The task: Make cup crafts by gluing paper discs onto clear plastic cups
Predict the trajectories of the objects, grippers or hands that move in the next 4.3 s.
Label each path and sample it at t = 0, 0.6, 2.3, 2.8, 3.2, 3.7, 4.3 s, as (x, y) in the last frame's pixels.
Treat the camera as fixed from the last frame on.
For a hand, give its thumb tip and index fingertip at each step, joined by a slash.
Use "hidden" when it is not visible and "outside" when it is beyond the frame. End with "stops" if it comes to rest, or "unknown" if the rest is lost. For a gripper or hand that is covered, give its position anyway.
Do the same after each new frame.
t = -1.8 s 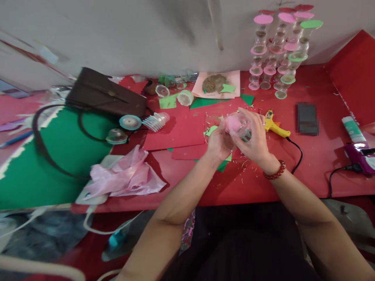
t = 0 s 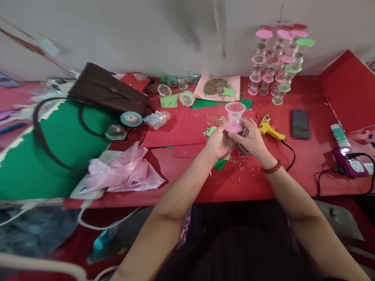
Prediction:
clear plastic cup craft with pink disc: (234, 118) (241, 114) hidden (214, 114) (214, 113) (230, 122) (213, 111)
left hand: (226, 116)/(237, 117) (240, 123)/(233, 116) unknown
right hand: (227, 134)/(233, 122) (234, 128)/(240, 116) (253, 125)/(263, 106) (249, 122)/(247, 118) (241, 126)/(237, 126) (247, 119)/(244, 121) (254, 117)/(250, 126)

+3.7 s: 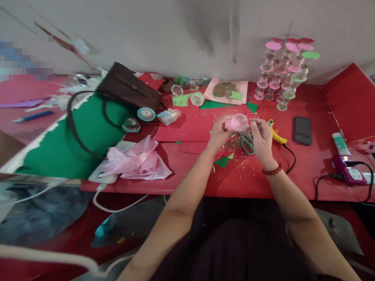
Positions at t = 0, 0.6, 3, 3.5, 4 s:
clear plastic cup craft with pink disc: (236, 123) (221, 112) (209, 111) stops
left hand: (239, 131)/(234, 120) (228, 119)/(222, 115) (213, 116)/(206, 111) stops

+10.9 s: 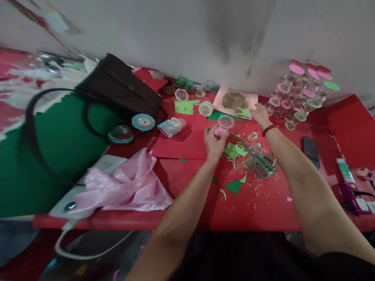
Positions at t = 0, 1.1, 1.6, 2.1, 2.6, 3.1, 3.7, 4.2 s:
light green paper scoop: (244, 112) hidden (241, 102) (244, 112) (235, 111) (237, 112) (236, 110) (234, 106)

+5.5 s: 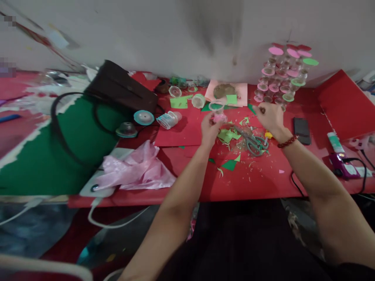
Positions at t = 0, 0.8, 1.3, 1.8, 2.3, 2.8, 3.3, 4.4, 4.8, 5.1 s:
clear plastic cup craft with pink disc: hidden (228, 129) (240, 133) (217, 124) (214, 125) (213, 125) hidden (215, 125) stops
grey-handled scissors: (252, 141) (252, 141) (252, 141) (252, 141) (250, 145) (268, 159) (286, 172) (277, 168) stops
right hand: (254, 109)/(255, 115) (259, 135)/(256, 138) (238, 143)/(237, 131) (257, 148)/(255, 143) (249, 153)/(250, 148) unknown

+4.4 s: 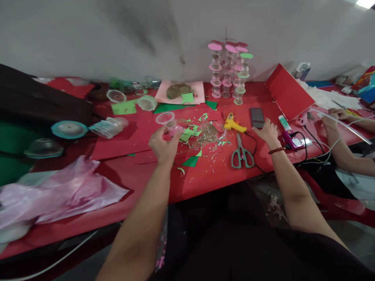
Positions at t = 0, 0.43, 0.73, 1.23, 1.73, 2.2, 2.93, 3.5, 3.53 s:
clear plastic cup craft with pink disc: (169, 123) (170, 124) (170, 123) (170, 123) (171, 123) (170, 124) (187, 120) (219, 129) (219, 129)
yellow hot glue gun: (234, 125) (234, 125) (234, 125) (234, 123) (247, 128) (252, 131) (252, 137) stops
left hand: (180, 130)/(170, 126) (181, 131)/(172, 127) (180, 131)/(171, 126) (180, 130)/(171, 127) (181, 130)/(173, 126) (181, 131)/(174, 126) (196, 130)/(192, 123) (222, 138)/(217, 130) (222, 138)/(217, 130)
right hand: (254, 129)/(267, 121) (253, 127)/(266, 117) (256, 123)/(265, 113) (241, 127)/(238, 125) (256, 132)/(251, 130) (262, 134)/(257, 132) (233, 138)/(229, 131) (220, 144)/(216, 130) (220, 144)/(215, 130)

